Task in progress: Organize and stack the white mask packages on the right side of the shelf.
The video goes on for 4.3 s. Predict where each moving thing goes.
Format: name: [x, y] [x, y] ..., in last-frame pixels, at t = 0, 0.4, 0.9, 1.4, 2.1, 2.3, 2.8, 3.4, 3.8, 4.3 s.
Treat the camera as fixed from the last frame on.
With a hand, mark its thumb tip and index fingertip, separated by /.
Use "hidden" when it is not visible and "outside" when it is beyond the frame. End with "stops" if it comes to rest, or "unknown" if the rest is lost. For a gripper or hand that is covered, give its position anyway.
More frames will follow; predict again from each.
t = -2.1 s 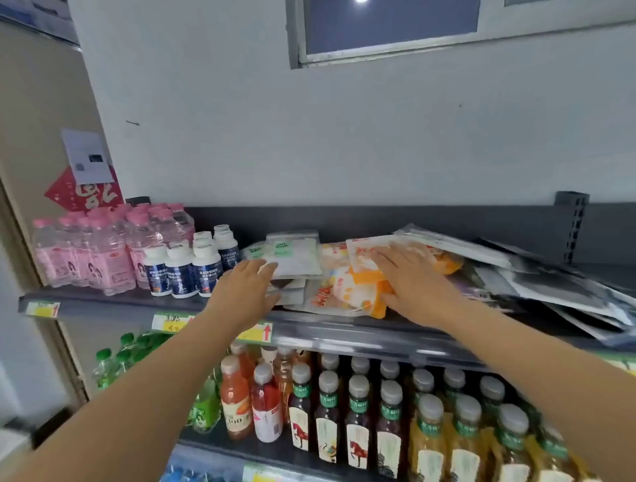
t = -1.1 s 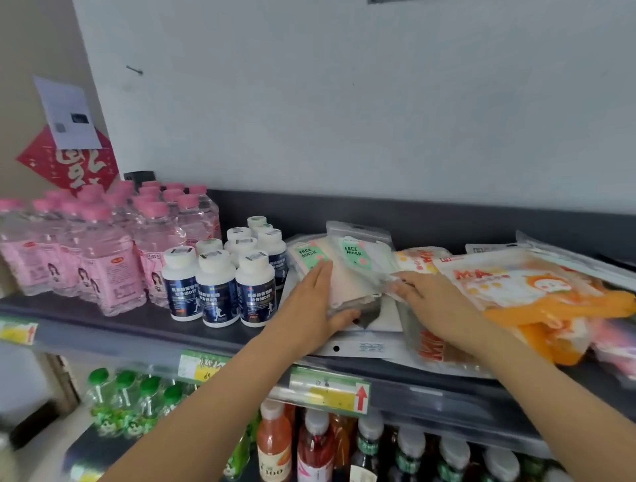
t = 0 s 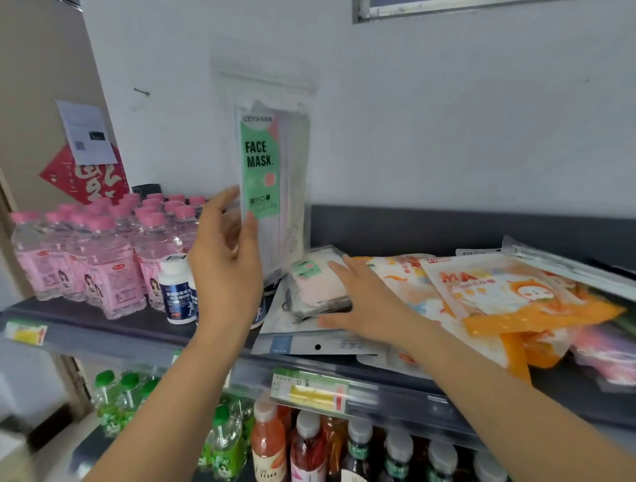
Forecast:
white face mask pack with green label: [273, 184] [261, 193] [283, 244] [185, 168] hidden hidden hidden hidden hidden hidden
white face mask pack with green label: [318, 280] [318, 279] [360, 209] [237, 205] [274, 227] [298, 216] [318, 227] [341, 201] [412, 197] outside
white face mask pack with green label and star: hidden hidden hidden [312, 288] [363, 232] [357, 243] [366, 257] [393, 237] [475, 240] outside
left hand: [253, 213]/[243, 188] [237, 229]/[230, 201] [261, 259]/[226, 213] [245, 239]/[212, 196] [268, 251]/[218, 193] [314, 254]/[311, 220] [350, 276]/[323, 230] [374, 254]/[343, 206] [445, 257]/[422, 197] [611, 310]/[604, 279]
right hand: [316, 319]/[328, 259] [327, 302]/[335, 289] [382, 242]/[376, 219] [312, 324]/[301, 250] [396, 248]/[385, 231] [368, 300]/[348, 261] [381, 349]/[364, 310] [469, 329]/[469, 290] [541, 291]/[565, 256] outside

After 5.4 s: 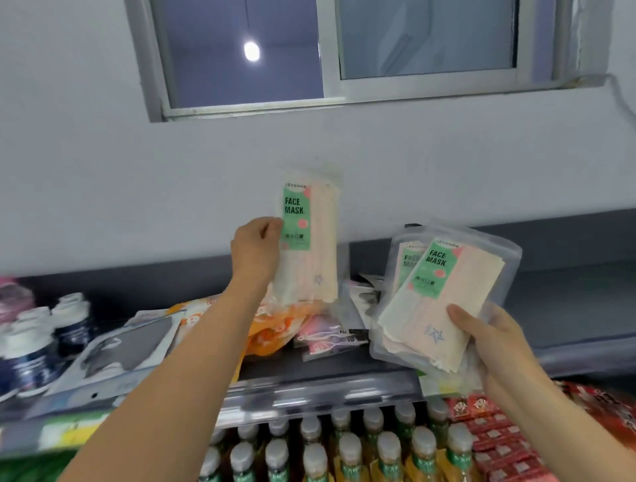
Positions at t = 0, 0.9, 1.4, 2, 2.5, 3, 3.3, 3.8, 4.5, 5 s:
white face mask pack with green label: [407, 263] [415, 242] [481, 256] hidden hidden hidden hidden hidden hidden hidden
white face mask pack with green label and star: [442, 298] [447, 284] [508, 300] [591, 320] outside outside outside outside outside outside
white face mask pack with green label: [310, 238] [371, 265] [430, 275] [540, 274] outside outside hidden hidden hidden hidden
left hand: [273, 220]/[280, 240] [353, 251]/[366, 250] [413, 259]/[426, 257] [533, 272]/[537, 273] outside outside outside outside outside outside
right hand: [447, 306]/[454, 295] [458, 300]/[458, 283] [520, 329]/[517, 312] [607, 356]/[615, 347] outside outside outside outside outside outside

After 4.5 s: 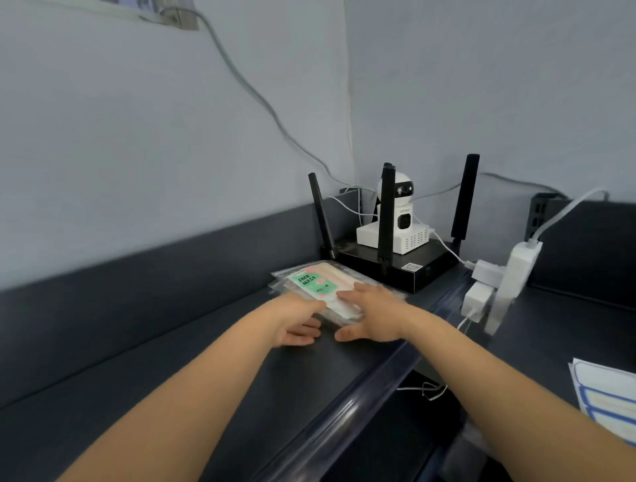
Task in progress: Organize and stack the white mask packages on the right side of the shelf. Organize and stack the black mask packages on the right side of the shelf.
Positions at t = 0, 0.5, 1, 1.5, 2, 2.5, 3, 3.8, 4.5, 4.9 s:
white face mask pack with green label and star: [330, 286] [340, 278] [332, 292] hidden hidden hidden hidden hidden hidden hidden
left hand: [326, 303]/[320, 305] [327, 296]/[323, 290] [38, 445]/[29, 410] unknown
right hand: [332, 337]/[335, 288] [341, 319]/[335, 284] [170, 383]/[158, 340] outside unknown

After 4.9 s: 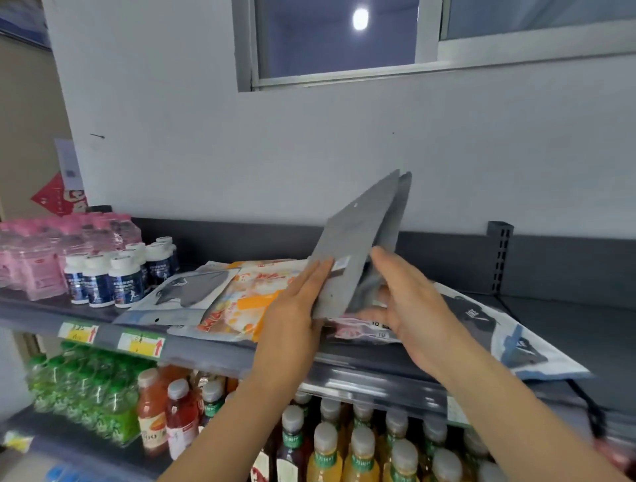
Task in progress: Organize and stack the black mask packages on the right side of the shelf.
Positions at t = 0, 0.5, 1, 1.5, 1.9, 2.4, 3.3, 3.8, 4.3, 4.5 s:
black mask pack with blue trim: [392, 231] [293, 268] [329, 260] [265, 234] [268, 234] [285, 241] hidden hidden hidden hidden
black mask pack with blue trim: [472, 320] [451, 313] [363, 238] [312, 253] [316, 255] [332, 263] [362, 282] [390, 270] [304, 243] hidden
black mask pack with blue trim: [529, 354] [529, 354] [529, 354] [529, 354] [518, 342] [519, 337] [486, 311] [416, 299] [364, 277] [384, 279]
left hand: [321, 302]/[333, 262] [295, 286]/[298, 294] [329, 302]/[336, 312] [311, 288]/[310, 315] [317, 289]/[318, 300] [335, 300]/[330, 300] [362, 324]/[360, 330] [398, 350]/[389, 359] [339, 310]/[324, 298] [360, 313]/[348, 298]
right hand: [362, 250]/[345, 253] [443, 330]/[451, 322] [363, 257]/[351, 244] [362, 261]/[367, 253] [463, 358]/[477, 342] [496, 349]/[458, 330] [519, 286]/[493, 259] [406, 265]/[405, 256] [405, 289]/[453, 285] [397, 315]/[384, 307]

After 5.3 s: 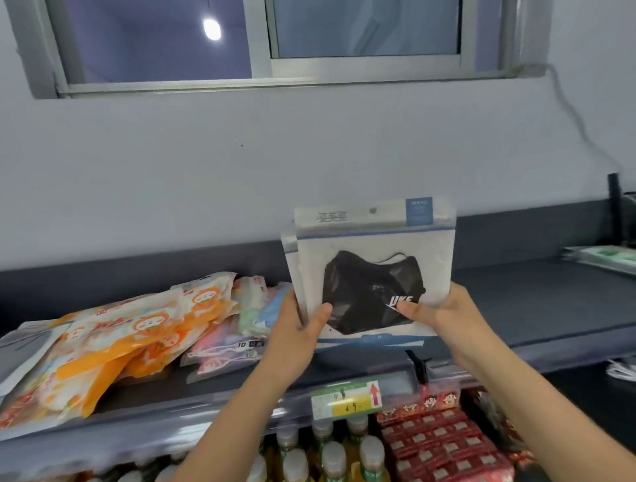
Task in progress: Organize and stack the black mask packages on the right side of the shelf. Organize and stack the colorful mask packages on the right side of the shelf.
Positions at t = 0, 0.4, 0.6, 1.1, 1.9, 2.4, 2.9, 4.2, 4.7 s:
white face mask pack with green label and star: [606, 258] [606, 258] [606, 258] [606, 258] [606, 258] outside outside hidden hidden
black mask pack with blue trim: [374, 283] [400, 290] [403, 286] [503, 278] [556, 281] [613, 270] [635, 267] hidden hidden
blue and pink mask pack: [276, 306] [276, 306] [276, 306] [276, 306] [276, 306] [276, 306] [276, 306] [276, 306] [313, 304]
left hand: [329, 302]/[316, 282] [356, 309]/[354, 295] [354, 308]/[353, 298] [474, 284]/[448, 273] [569, 299]/[531, 282] [618, 290]/[569, 274] [620, 277]/[561, 262] [263, 364]/[238, 335] [246, 374]/[224, 372]
right hand: [395, 306]/[396, 283] [412, 314]/[419, 280] [416, 310]/[425, 266] [529, 281]/[551, 256] [607, 282]/[605, 277] outside outside [318, 357]/[313, 308] [334, 313]/[342, 321]

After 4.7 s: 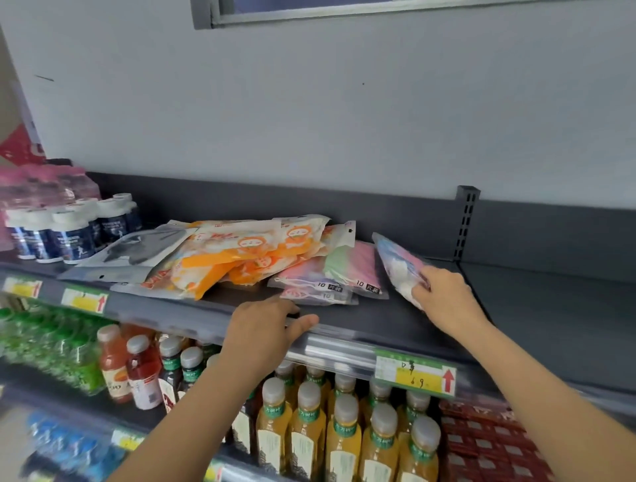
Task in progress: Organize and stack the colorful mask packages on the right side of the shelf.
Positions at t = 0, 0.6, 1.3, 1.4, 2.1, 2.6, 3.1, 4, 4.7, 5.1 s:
blue and pink mask pack: [400, 268] [338, 273] [344, 273] [344, 272] [292, 205] [274, 236] [269, 250] hidden hidden hidden
green and pink mask pack: [353, 266] [353, 266] [353, 266] [353, 266] [353, 266] [351, 266] [399, 224] [251, 232] [261, 247] [261, 248]
purple and pink mask pack: [308, 275] [308, 275] [308, 275] [308, 275] [308, 275] [308, 275] [308, 275] [308, 275] [361, 259] [344, 259]
orange and white cartoon mask pack: [231, 245] [231, 245] [231, 245] [231, 245] [231, 245] [236, 242] [240, 237] [217, 246] stops
left hand: [319, 312]/[300, 304] [316, 300]/[296, 309] [313, 296]/[294, 309] [319, 297]/[294, 312] [262, 239]/[251, 233] [249, 267]/[241, 254] [248, 264]/[240, 237] [234, 255]/[222, 233] [243, 260]/[234, 242] [244, 260]/[234, 242]
right hand: [423, 284]/[430, 294] [348, 314]/[338, 281] [327, 329]/[351, 279] [327, 329]/[350, 279] [342, 291]/[362, 254] [334, 300]/[360, 292] [420, 247]/[408, 248] [320, 280]/[352, 265] [419, 266]/[419, 262] [386, 269]/[409, 250]

